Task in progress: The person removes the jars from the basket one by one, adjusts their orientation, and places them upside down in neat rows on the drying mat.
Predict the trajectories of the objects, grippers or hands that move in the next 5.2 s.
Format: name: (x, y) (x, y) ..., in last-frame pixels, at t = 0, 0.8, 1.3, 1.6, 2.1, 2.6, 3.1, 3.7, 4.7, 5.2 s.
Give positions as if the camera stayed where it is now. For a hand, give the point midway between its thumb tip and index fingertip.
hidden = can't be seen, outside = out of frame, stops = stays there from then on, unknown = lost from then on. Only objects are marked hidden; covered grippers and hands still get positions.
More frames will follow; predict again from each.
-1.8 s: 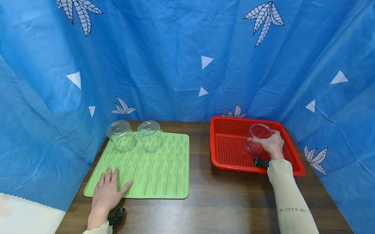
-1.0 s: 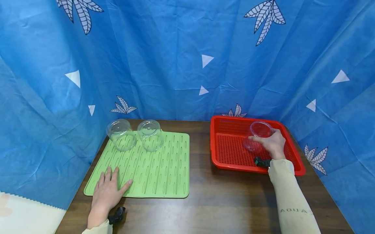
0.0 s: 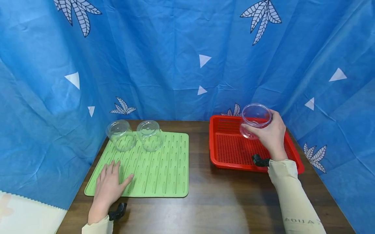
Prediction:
clear plastic jar: (255, 121) (236, 115) (225, 117) (219, 117) (213, 118) (209, 119) (207, 120) (201, 120) (201, 126) (201, 127)
left hand: (124, 169) (147, 136) (165, 124) (171, 119) (184, 118) (196, 118) (196, 122) (189, 123) (189, 127) (189, 127)
right hand: (258, 116) (238, 114) (226, 115) (218, 116) (207, 117) (198, 115) (197, 117) (195, 126) (216, 119) (214, 121)

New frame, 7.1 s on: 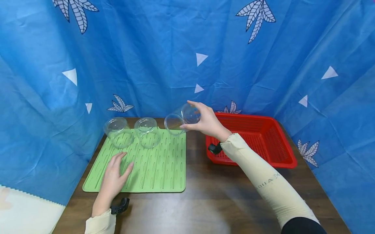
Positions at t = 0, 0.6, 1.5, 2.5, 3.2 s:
clear plastic jar: (182, 118) (174, 125) (170, 131) stops
left hand: (127, 159) (110, 169) (110, 172) stops
right hand: (183, 113) (172, 119) (166, 127) (164, 128) (164, 124)

